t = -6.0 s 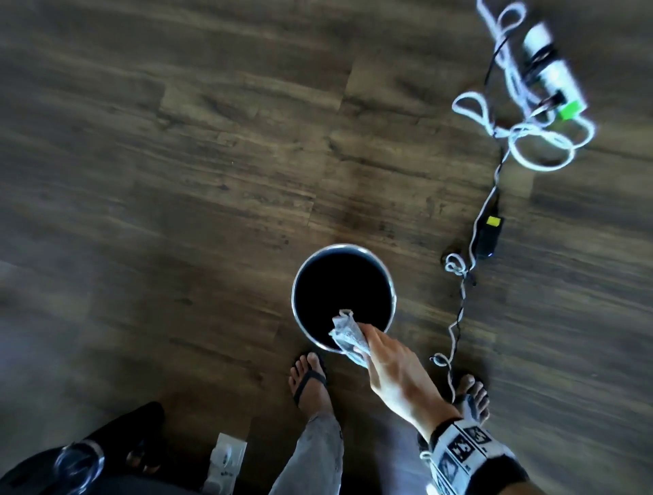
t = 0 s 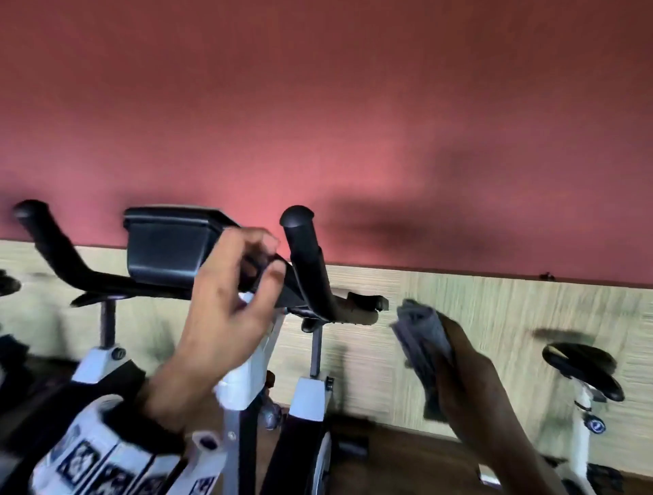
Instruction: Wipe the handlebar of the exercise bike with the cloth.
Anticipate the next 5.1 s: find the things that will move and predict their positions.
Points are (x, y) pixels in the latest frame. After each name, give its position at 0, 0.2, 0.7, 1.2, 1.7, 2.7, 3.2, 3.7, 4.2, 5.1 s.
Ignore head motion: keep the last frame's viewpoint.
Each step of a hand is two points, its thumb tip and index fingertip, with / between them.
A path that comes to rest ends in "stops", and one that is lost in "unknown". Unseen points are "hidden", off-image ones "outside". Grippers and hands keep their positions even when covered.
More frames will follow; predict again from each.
grey cloth: (423, 347) (335, 246) (307, 243) (309, 242) (314, 255) (313, 276) (309, 281) (305, 258) (307, 240) (306, 232)
left hand: (285, 237)/(283, 225) (313, 184)/(317, 188) (312, 180)/(338, 200) (313, 182)/(338, 197) (313, 188)/(336, 205) (316, 187)/(335, 211) (253, 203)/(241, 214) (243, 210)/(233, 220) (239, 208)/(227, 227) (241, 210)/(230, 227)
right hand: (413, 300)/(394, 277) (344, 268)/(333, 216) (315, 252)/(319, 208) (318, 258)/(314, 222) (321, 265)/(317, 230) (302, 285)/(328, 229) (295, 277)/(331, 236) (290, 254)/(343, 222) (289, 237)/(345, 206) (289, 229)/(345, 200)

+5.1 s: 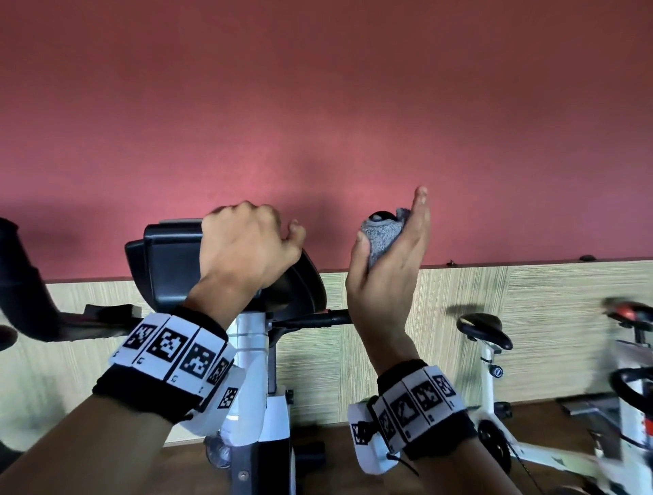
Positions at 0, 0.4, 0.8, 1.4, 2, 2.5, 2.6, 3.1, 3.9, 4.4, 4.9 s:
grey cloth: (382, 236) (380, 242) (379, 245) (395, 324) (377, 313) (374, 311) (372, 305) (370, 302) (360, 309) stops
left hand: (293, 218)/(269, 237) (293, 218)/(268, 240) (294, 217)/(270, 238) (292, 219)/(268, 236) (293, 213)/(265, 227) (282, 360)/(279, 341) (282, 364)/(265, 338) (267, 349)/(245, 326) stops
right hand: (367, 234)/(417, 206) (366, 242)/(419, 215) (364, 245)/(414, 219) (389, 336)/(413, 299) (364, 311)/(386, 281) (361, 313)/(382, 283) (361, 310)/(382, 281) (359, 314)/(395, 285) (360, 321)/(403, 294) (362, 317)/(406, 294) (358, 317)/(400, 299)

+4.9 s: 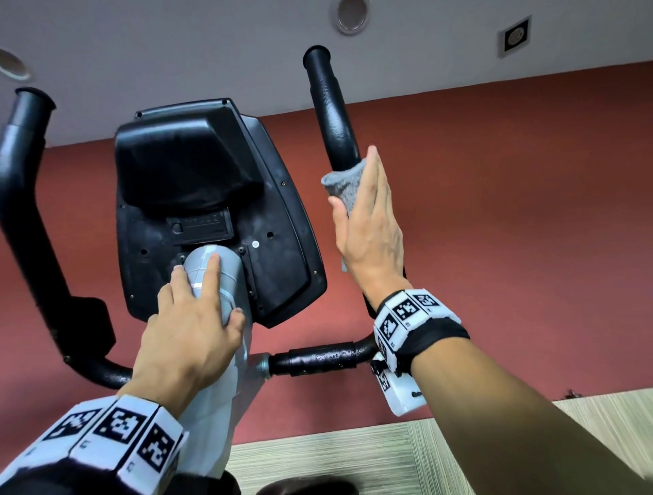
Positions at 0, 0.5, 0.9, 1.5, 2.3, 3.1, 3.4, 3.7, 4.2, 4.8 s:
grey cloth: (345, 190) (352, 209) (348, 195) (362, 240) (369, 260) (385, 288) (384, 308) (385, 301) (365, 370) (342, 332)
right hand: (338, 196)/(378, 157) (345, 213)/(382, 177) (341, 201)/(377, 167) (355, 244)/(386, 210) (362, 258)/(394, 228) (372, 282)/(415, 250) (372, 307)/(416, 281) (373, 297)/(420, 278) (359, 366)/(393, 355) (339, 348)/(346, 332)

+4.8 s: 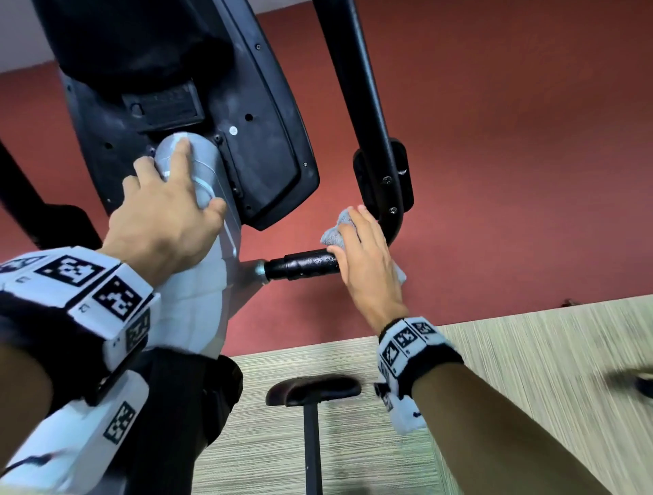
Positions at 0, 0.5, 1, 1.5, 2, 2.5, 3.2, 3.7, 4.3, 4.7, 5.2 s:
grey cloth: (339, 235) (328, 239) (326, 248) (323, 244) (327, 253) (319, 250) (316, 253) (286, 249) (298, 252) (323, 254) (326, 244)
right hand: (336, 251)/(343, 235) (327, 242)/(346, 213) (329, 263)/(344, 228) (326, 256)/(339, 225) (321, 271)/(312, 236) (331, 265)/(336, 229) (296, 272)/(294, 238) (290, 258)/(296, 230) (310, 262)/(315, 227) (329, 264)/(342, 228) (329, 256)/(347, 222)

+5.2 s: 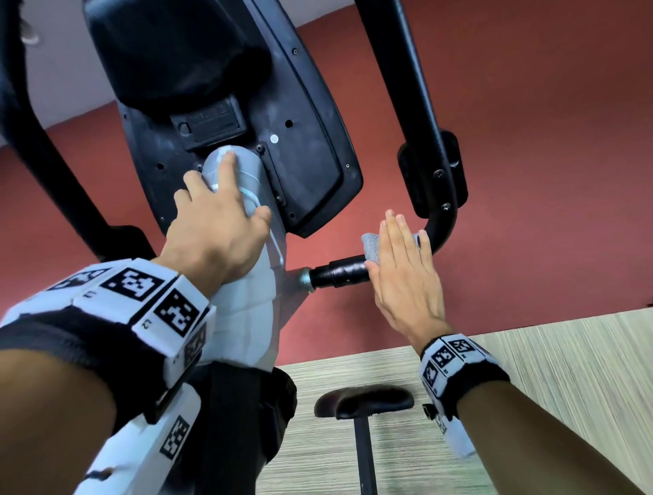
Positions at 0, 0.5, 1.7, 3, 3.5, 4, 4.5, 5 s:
grey cloth: (372, 247) (336, 261) (326, 280) hidden hidden hidden outside (419, 29)
right hand: (377, 259)/(393, 222) (335, 272)/(348, 238) (363, 284)/(323, 260) unknown

